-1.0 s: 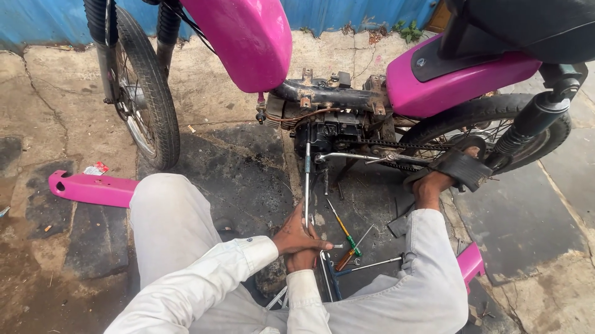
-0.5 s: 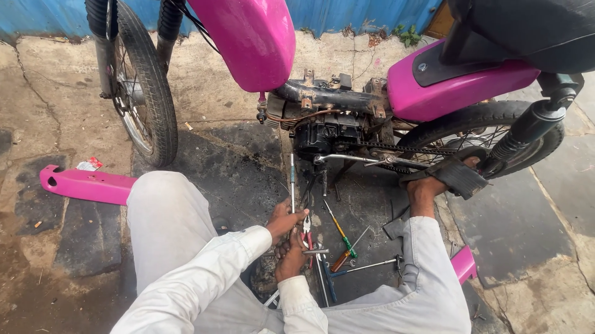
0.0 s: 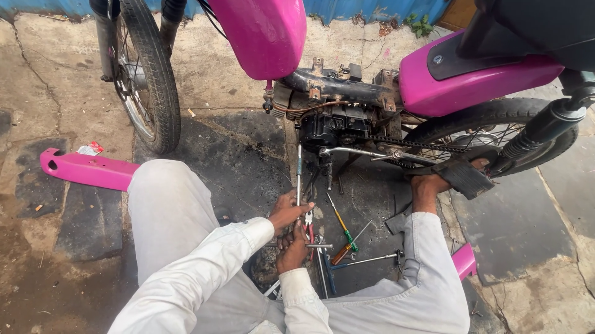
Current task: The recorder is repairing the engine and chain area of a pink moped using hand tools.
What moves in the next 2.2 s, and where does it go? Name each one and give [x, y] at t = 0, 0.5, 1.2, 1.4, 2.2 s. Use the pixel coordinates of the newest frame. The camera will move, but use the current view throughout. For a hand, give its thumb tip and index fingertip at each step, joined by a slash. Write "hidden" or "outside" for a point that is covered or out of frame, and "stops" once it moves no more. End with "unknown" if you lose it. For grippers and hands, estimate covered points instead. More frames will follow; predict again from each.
left hand: [310, 206]/[305, 196] [311, 205]/[305, 191] [325, 237]/[296, 194] [332, 251]/[297, 200] [339, 240]/[315, 242]

